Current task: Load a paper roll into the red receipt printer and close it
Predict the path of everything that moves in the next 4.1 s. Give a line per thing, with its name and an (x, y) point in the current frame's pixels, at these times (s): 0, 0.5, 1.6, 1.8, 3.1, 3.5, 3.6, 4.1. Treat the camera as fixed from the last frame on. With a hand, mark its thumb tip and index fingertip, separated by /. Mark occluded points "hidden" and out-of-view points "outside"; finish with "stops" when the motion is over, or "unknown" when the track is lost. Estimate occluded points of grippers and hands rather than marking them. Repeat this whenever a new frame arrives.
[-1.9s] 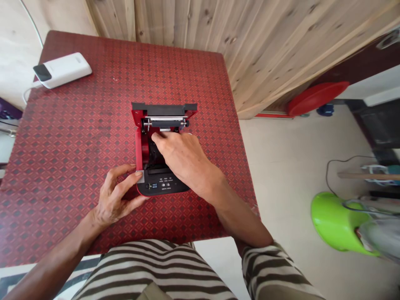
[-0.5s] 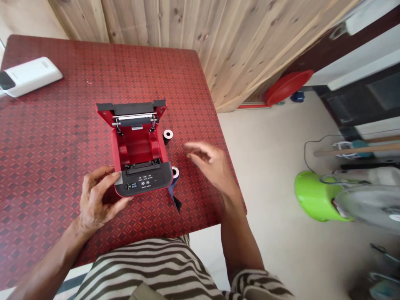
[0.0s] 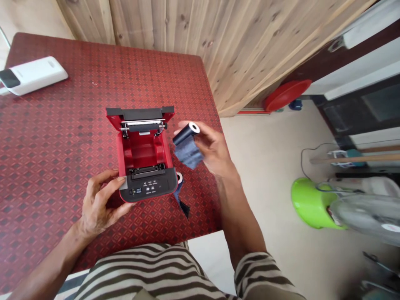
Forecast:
black paper roll with wide tail: (187, 133) (143, 155) (143, 157) (143, 158) hidden hidden hidden hidden
left hand: (134, 196)/(123, 178) (133, 199)/(123, 179) (112, 163)/(96, 115) (120, 147)/(111, 92) (143, 204)/(128, 180) (141, 202)/(120, 179) (140, 202)/(120, 178) (132, 197)/(124, 184)
right hand: (183, 140)/(177, 127) (148, 153)/(142, 158) (146, 172)/(144, 177) (151, 172)/(145, 177) unknown

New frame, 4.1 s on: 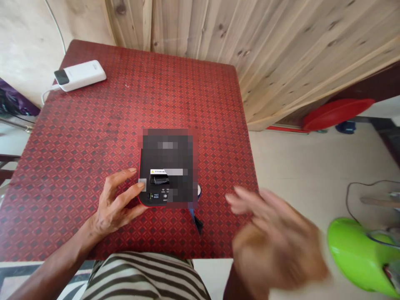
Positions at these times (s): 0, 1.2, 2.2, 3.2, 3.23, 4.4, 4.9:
black paper roll with twisted tail: (198, 191) (198, 191) hidden hidden hidden (199, 191) (168, 164)
black paper roll with wide tail: hidden (165, 159) (162, 159) (168, 170) (174, 170) (194, 144) (194, 144)
left hand: (146, 199)/(143, 185) (148, 198)/(142, 183) (152, 197)/(146, 176) stops

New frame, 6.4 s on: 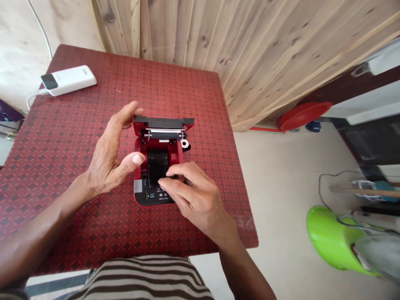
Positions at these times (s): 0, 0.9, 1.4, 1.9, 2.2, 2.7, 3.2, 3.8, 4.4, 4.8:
red and black receipt printer lid: (164, 125) (160, 152) (159, 151) (159, 151) (159, 151) (163, 134) (162, 122) stops
black paper roll with twisted tail: (157, 163) hidden hidden hidden hidden (158, 159) (155, 158) (153, 155) (211, 178) (190, 185)
left hand: (141, 164)/(134, 106) (153, 199)/(157, 173) (143, 200)/(138, 181) (142, 197)/(138, 178) (142, 197)/(139, 178) (141, 197)/(138, 179) (142, 198)/(137, 177) stops
right hand: (168, 182)/(159, 184) (197, 191)/(197, 176) (190, 203)/(189, 182) (200, 191)/(196, 173) (209, 159)/(198, 157) (207, 159)/(198, 158) (157, 152)/(151, 154) (155, 154)/(150, 151) (200, 184)/(207, 172) (186, 191)/(184, 177)

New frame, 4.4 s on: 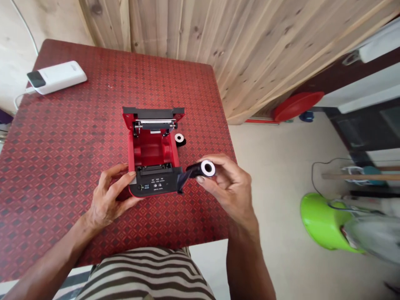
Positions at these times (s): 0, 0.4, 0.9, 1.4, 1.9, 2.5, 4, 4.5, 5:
red and black receipt printer lid: (153, 116) (153, 116) (153, 116) (153, 116) (153, 116) (153, 116) (154, 144) (152, 118) (152, 118)
black paper roll with twisted tail: (204, 169) (184, 178) stops
black paper roll with wide tail: (179, 139) (179, 139) (179, 138) (167, 155) (150, 152) (150, 151) hidden hidden hidden
left hand: (141, 194)/(132, 172) (140, 191)/(132, 172) (140, 192)/(133, 171) (141, 194)/(133, 173) (140, 194)/(134, 173) (140, 193)/(134, 173) (153, 191)/(153, 166) (139, 194)/(131, 177) (138, 193)/(133, 177)
right hand: (196, 177)/(202, 164) (183, 184)/(180, 171) (177, 147)/(174, 135) (174, 163)/(165, 153) (155, 146)/(152, 154) (154, 163)/(151, 171) (178, 176)/(178, 160) (182, 152)/(178, 150) (183, 152)/(178, 151)

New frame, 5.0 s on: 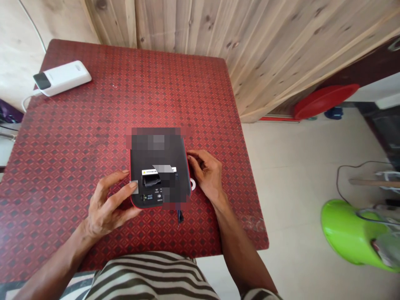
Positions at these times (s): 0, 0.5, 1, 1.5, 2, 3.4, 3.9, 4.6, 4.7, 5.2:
red and black receipt printer lid: (158, 150) (158, 150) (158, 150) (158, 150) (158, 150) (158, 150) (158, 150) (158, 150) (158, 150) (158, 121)
black paper roll with twisted tail: (193, 184) (193, 184) (193, 184) hidden hidden (204, 182) (153, 158) (151, 163) (149, 163) (155, 165)
black paper roll with wide tail: hidden hidden (154, 164) (154, 155) (154, 156) (189, 147) stops
left hand: (141, 201)/(134, 186) (141, 201)/(134, 185) (142, 200)/(133, 185) (141, 201)/(133, 184) (142, 201)/(133, 183) (143, 198)/(134, 183) (141, 201)/(134, 184) (141, 201)/(134, 183) (140, 204)/(134, 184) (144, 161)/(128, 96)
right hand: (189, 156)/(184, 155) (190, 157)/(185, 156) (194, 158)/(189, 156) (153, 151)/(150, 153) (157, 161)/(152, 156) (197, 188)/(194, 175) (156, 156)/(152, 161) (164, 169)/(144, 166) (159, 175)/(144, 172) (160, 192)/(159, 189)

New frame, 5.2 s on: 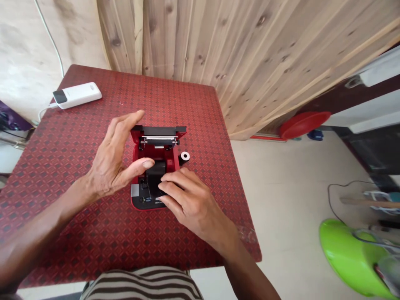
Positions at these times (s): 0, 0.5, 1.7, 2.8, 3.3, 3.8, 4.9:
red and black receipt printer lid: (159, 133) (158, 157) (158, 133) stops
black paper roll with twisted tail: (156, 169) hidden hidden (156, 166) (159, 166) (188, 190) hidden
black paper roll with wide tail: (184, 157) (184, 157) (184, 157) (184, 157) (184, 157) (184, 157) (164, 174)
left hand: (149, 163)/(140, 114) (157, 212)/(155, 176) (144, 205)/(139, 189) (142, 205)/(135, 188) stops
right hand: (159, 194)/(159, 191) (167, 199)/(161, 195) (192, 171)/(188, 172) (157, 165)/(154, 166) (162, 171)/(158, 166) (186, 195)/(185, 185) (168, 180)/(161, 171)

